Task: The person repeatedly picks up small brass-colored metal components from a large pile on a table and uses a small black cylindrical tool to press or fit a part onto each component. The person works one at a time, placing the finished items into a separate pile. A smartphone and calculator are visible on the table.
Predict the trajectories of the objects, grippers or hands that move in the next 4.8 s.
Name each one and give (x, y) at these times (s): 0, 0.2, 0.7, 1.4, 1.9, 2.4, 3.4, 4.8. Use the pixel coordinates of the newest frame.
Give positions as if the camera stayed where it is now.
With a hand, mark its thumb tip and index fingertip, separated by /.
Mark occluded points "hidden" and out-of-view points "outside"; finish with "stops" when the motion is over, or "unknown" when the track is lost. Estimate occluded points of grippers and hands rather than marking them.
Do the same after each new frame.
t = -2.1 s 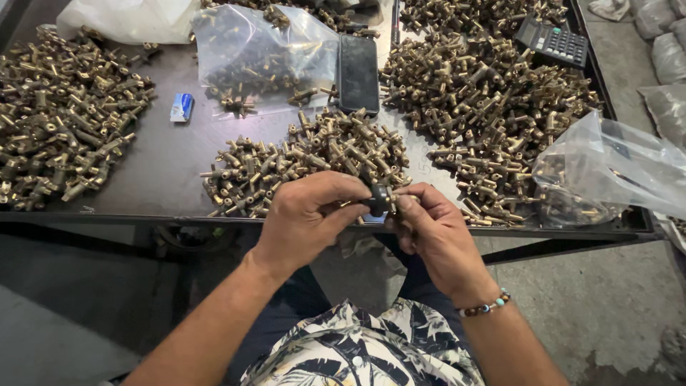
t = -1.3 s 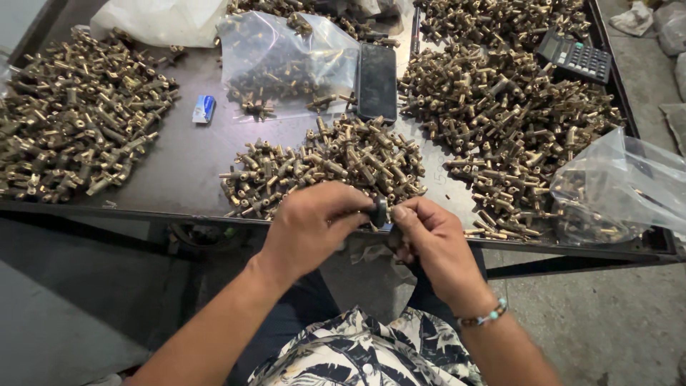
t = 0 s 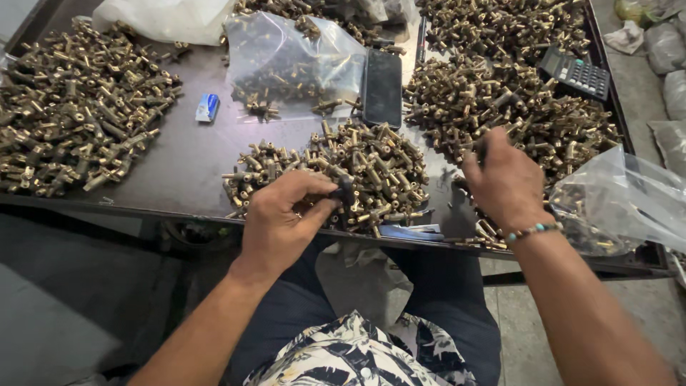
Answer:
black round hand tool: (345, 194) (375, 196) (404, 208) (384, 222) (320, 184) (346, 190) (378, 222) (351, 192)
brass valve fitting: (479, 149) (464, 176) (422, 209) (398, 222) (376, 170) hidden hidden hidden
brass valve fitting: hidden hidden hidden hidden hidden (465, 162) (405, 226) hidden
left hand: (334, 204)/(333, 186) (364, 207)/(363, 193) (387, 213)/(391, 196) (365, 231)/(370, 220) (309, 193)/(307, 177) (333, 203)/(334, 186) (364, 215)/(372, 209) (340, 199)/(337, 187)
right hand: (467, 157)/(483, 155) (477, 171)/(470, 158) (435, 212)/(422, 210) (404, 218)/(399, 235) (387, 167)/(402, 134) (453, 171)/(462, 168) (405, 236)/(405, 219) (474, 197)/(484, 185)

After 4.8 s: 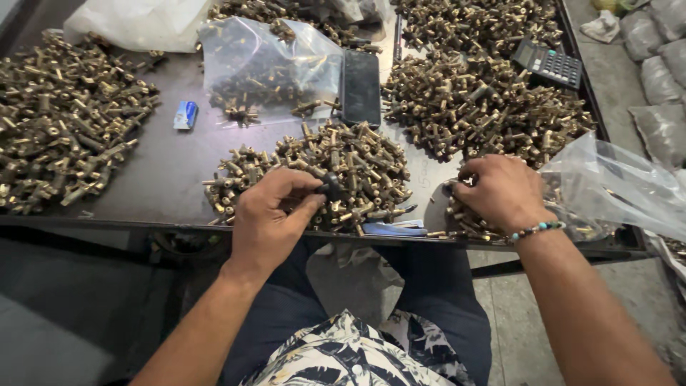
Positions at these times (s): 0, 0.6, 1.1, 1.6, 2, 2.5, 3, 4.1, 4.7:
black round hand tool: (330, 190) (378, 206) (381, 209) (378, 214) (372, 217) (304, 171) (298, 165) stops
black smartphone: (360, 88) (360, 88) (360, 88) (360, 88) (360, 88) (360, 88) (354, 74) (339, 77) (335, 76)
brass valve fitting: (452, 187) (420, 193) (405, 207) (394, 213) (390, 218) (345, 142) hidden hidden hidden
left hand: (320, 197)/(316, 185) (362, 219)/(363, 203) (367, 218)/(368, 204) (366, 216)/(369, 206) (350, 231)/(356, 221) (296, 182)/(289, 169) (291, 178)/(282, 166) stops
right hand: (457, 188)/(466, 176) (436, 184)/(428, 180) (423, 197)/(414, 210) (400, 221)/(396, 210) (394, 212)/(392, 233) (338, 141)/(351, 127) (332, 100)/(382, 97) (331, 103)/(372, 76) (327, 102)/(359, 81)

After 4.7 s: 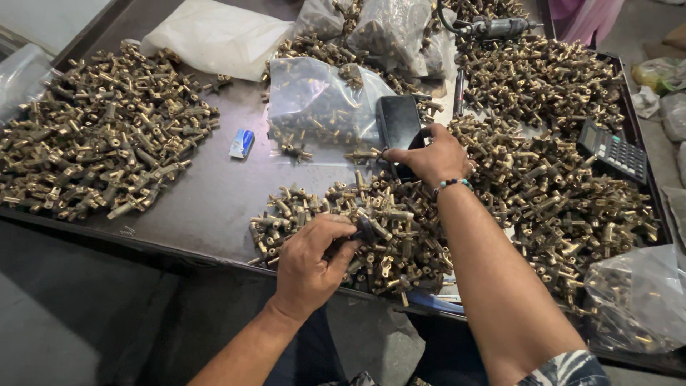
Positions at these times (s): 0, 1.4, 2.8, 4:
black round hand tool: (364, 229) (357, 227) (439, 275) (429, 287)
brass valve fitting: hidden (500, 266) (459, 270) (445, 289)
left hand: (356, 243)/(349, 229) (347, 238)/(339, 226) (423, 286)/(424, 269) (417, 289)/(418, 278)
right hand: (387, 158)/(421, 141) (483, 273)/(497, 256) (479, 272)/(473, 263) (447, 303)/(451, 288)

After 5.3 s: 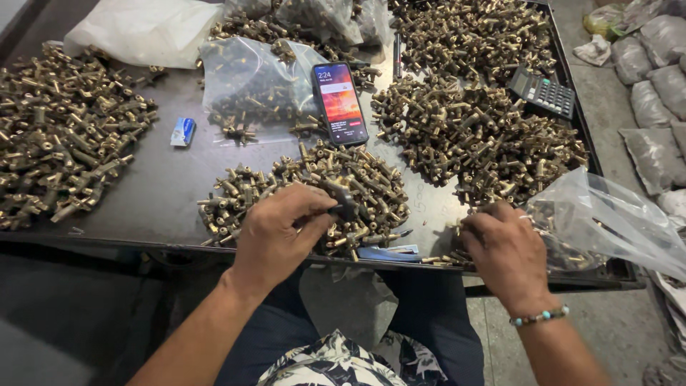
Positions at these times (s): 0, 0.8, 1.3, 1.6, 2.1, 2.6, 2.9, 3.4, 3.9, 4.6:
black round hand tool: (344, 207) (388, 235) (381, 251) (380, 241) (304, 186) (315, 189) (324, 196) (342, 200) (336, 202) (381, 233)
brass valve fitting: (461, 231) (413, 237) (396, 251) (396, 243) (333, 187) hidden hidden hidden hidden hidden
left hand: (332, 218)/(330, 205) (371, 243)/(375, 225) (372, 242)/(373, 243) (358, 250)/(363, 238) (291, 199)/(288, 187) (306, 202)/(300, 190) (310, 208)/(308, 194) (328, 212)/(327, 198) (325, 217)/(321, 201) (364, 243)/(367, 227)
right hand: (461, 233)/(466, 225) (423, 249)/(418, 233) (403, 264)/(404, 247) (402, 245)/(392, 247) (333, 195)/(343, 155) (467, 224)/(472, 216) (443, 253)/(442, 242) (449, 186)/(453, 160) (440, 207)/(442, 202) (428, 238)/(422, 218)

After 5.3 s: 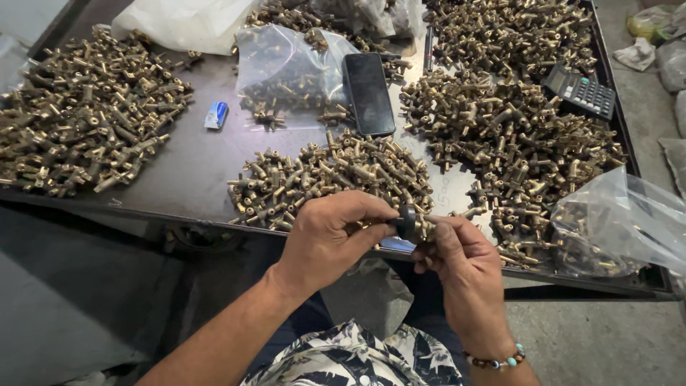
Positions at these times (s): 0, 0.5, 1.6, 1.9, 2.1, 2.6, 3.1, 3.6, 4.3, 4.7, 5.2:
black round hand tool: (405, 222) (398, 236) (349, 190) (359, 195) (399, 216) (411, 231) (396, 240) (349, 197) (340, 191) (349, 199) (392, 205)
brass valve fitting: (424, 224) (424, 238) hidden hidden hidden hidden hidden hidden hidden hidden hidden
brass valve fitting: hidden hidden (466, 216) (463, 206) (435, 223) (427, 238) (417, 243) (386, 200) hidden hidden hidden
brass valve fitting: hidden hidden hidden hidden hidden hidden hidden hidden (446, 157) (447, 181) (422, 207)
left hand: (386, 232)/(390, 214) (386, 237)/(392, 225) (338, 201)/(336, 185) (347, 206)/(345, 192) (383, 225)/(385, 208) (394, 239)/(397, 223) (384, 237)/(390, 228) (338, 206)/(337, 191) (329, 203)/(325, 188) (339, 209)/(337, 195) (377, 218)/(379, 200)
right hand: (444, 226)/(424, 226) (424, 248)/(422, 229) (472, 216)/(463, 194) (460, 216)/(465, 205) (441, 232)/(440, 222) (428, 251)/(425, 234) (412, 255)/(415, 232) (393, 205)/(393, 199) (441, 159)/(453, 145) (440, 185)/(454, 173) (439, 211)/(437, 203)

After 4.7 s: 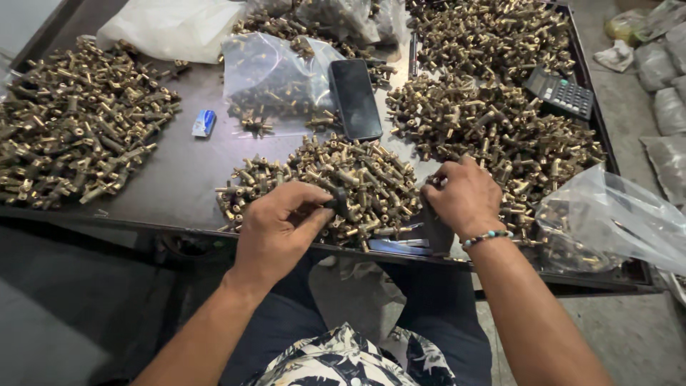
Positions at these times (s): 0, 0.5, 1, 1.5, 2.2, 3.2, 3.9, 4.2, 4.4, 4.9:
black round hand tool: (339, 202) (380, 207) (384, 223) (379, 224) (312, 190) (387, 201) (379, 212) (360, 208) (364, 207) (313, 181)
brass valve fitting: (436, 182) (411, 208) (408, 226) (402, 225) (350, 182) hidden hidden hidden hidden hidden
brass valve fitting: hidden hidden hidden hidden hidden (404, 211) (395, 215) (379, 211) (378, 208) (367, 166)
left hand: (329, 212)/(326, 198) (366, 220)/(367, 203) (368, 232)/(374, 216) (365, 230)/(368, 217) (301, 199)/(298, 189) (369, 210)/(373, 193) (358, 223)/(362, 206) (347, 215)/(353, 203) (346, 217)/(348, 204) (301, 190)/(297, 176)
right hand: (430, 186)/(443, 175) (427, 211)/(425, 204) (412, 234)/(412, 220) (400, 231)/(402, 219) (363, 186)/(377, 153) (417, 215)/(411, 202) (402, 215)/(392, 209) (385, 215)/(382, 207) (387, 203)/(385, 226) (379, 159)/(392, 133)

